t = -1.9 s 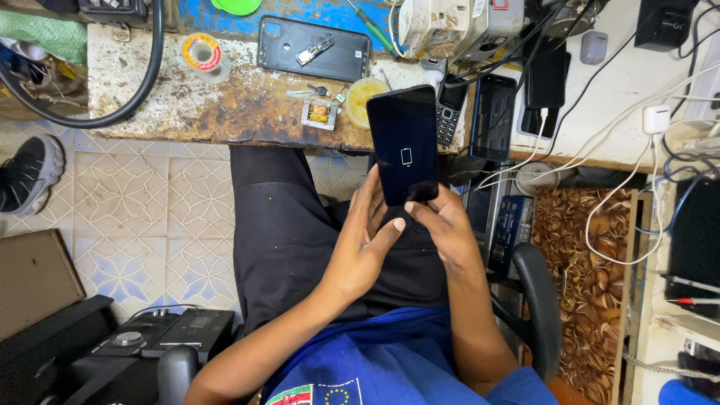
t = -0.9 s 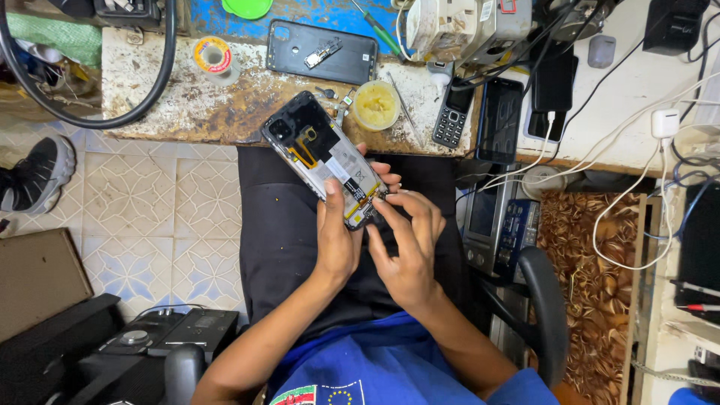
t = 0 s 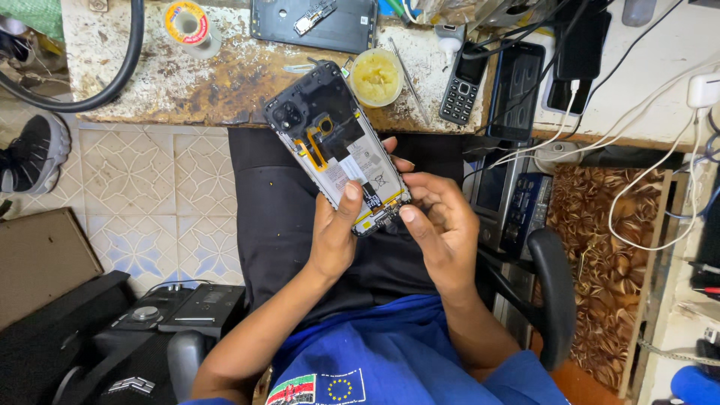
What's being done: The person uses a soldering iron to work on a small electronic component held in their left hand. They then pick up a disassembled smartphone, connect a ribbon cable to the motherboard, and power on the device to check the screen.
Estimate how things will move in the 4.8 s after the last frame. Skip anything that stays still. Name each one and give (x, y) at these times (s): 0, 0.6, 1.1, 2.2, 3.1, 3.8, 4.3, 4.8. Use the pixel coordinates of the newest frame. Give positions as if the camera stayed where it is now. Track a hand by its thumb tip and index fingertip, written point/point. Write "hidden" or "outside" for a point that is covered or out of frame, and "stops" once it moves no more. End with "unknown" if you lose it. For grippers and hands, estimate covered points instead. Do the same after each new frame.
disassembled smartphone: (338, 149) (358, 156) (359, 158) (384, 276) (387, 265) stops
left hand: (354, 181)/(390, 143) (379, 191)/(405, 159) (377, 188)/(411, 171) (380, 254)/(394, 250) (393, 241)/(402, 248) (385, 241)/(394, 249) stops
right hand: (405, 206)/(408, 175) (425, 192)/(414, 177) (416, 196)/(403, 182) (408, 242)/(393, 241) (398, 233)/(401, 228) (425, 236)/(423, 237) (419, 239)/(417, 242) (412, 240)/(411, 244)

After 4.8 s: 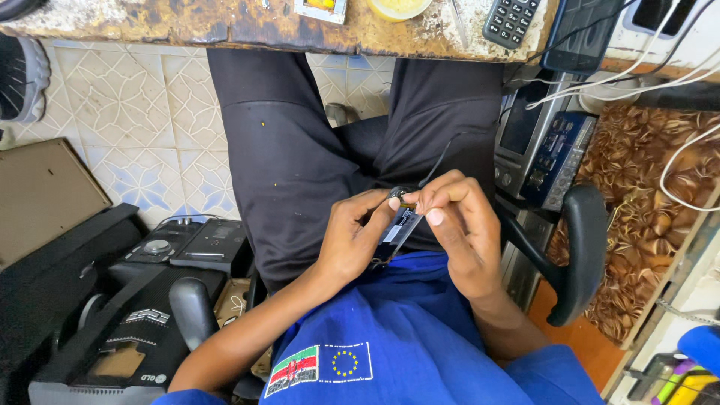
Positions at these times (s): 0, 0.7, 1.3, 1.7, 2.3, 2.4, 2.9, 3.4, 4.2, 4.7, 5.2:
disassembled smartphone: (396, 230) (391, 227) (390, 228) (387, 227) (383, 224) (383, 224) (380, 224) (378, 226) (380, 227) stops
black charging cable: (441, 156) (430, 150) (429, 152) (428, 152) (420, 149) (420, 150) (423, 152) stops
left hand: (394, 201)/(407, 206) (385, 199)/(399, 204) (385, 199)/(398, 202) (381, 190)/(397, 210) (374, 186)/(390, 195) (374, 185)/(390, 194) (367, 189)/(390, 199) (371, 200)/(393, 194) (370, 204)/(391, 196) (373, 202)/(390, 188) (374, 197)/(387, 192)
right hand: (432, 211)/(430, 214) (463, 199)/(451, 200) (456, 195)/(446, 197) (451, 195)/(442, 196) (396, 196)/(398, 188) (393, 196)/(396, 189) (397, 192)/(396, 196) (395, 189)/(392, 194) (398, 189)/(396, 195) (396, 191)/(393, 198) (391, 192)/(389, 199)

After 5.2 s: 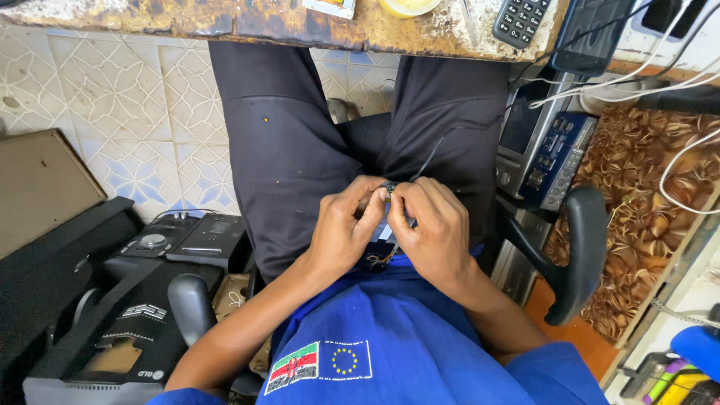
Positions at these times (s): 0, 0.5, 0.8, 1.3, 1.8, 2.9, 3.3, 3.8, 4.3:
disassembled smartphone: (384, 230) (382, 230) (382, 233) (388, 228) (389, 228) (387, 229) (394, 225) stops
black charging cable: (433, 152) (432, 153) (432, 153) (430, 155) (429, 155) (428, 157) (435, 161) (443, 168) (445, 172)
left hand: (381, 194)/(393, 189) (379, 194)/(392, 191) (382, 194)/(391, 194) (382, 193)/(390, 195) (383, 198)/(390, 196) (381, 196)/(389, 196) (387, 202)/(390, 201) (394, 210)/(397, 206) (395, 212)/(398, 211)
right hand: (399, 190)/(397, 197) (398, 190)/(396, 198) (395, 192)/(392, 198) (407, 196)/(412, 192) (401, 191)/(412, 190) (403, 211)/(387, 199) (409, 216)/(409, 202) (407, 210)/(419, 175) (403, 212)/(399, 196)

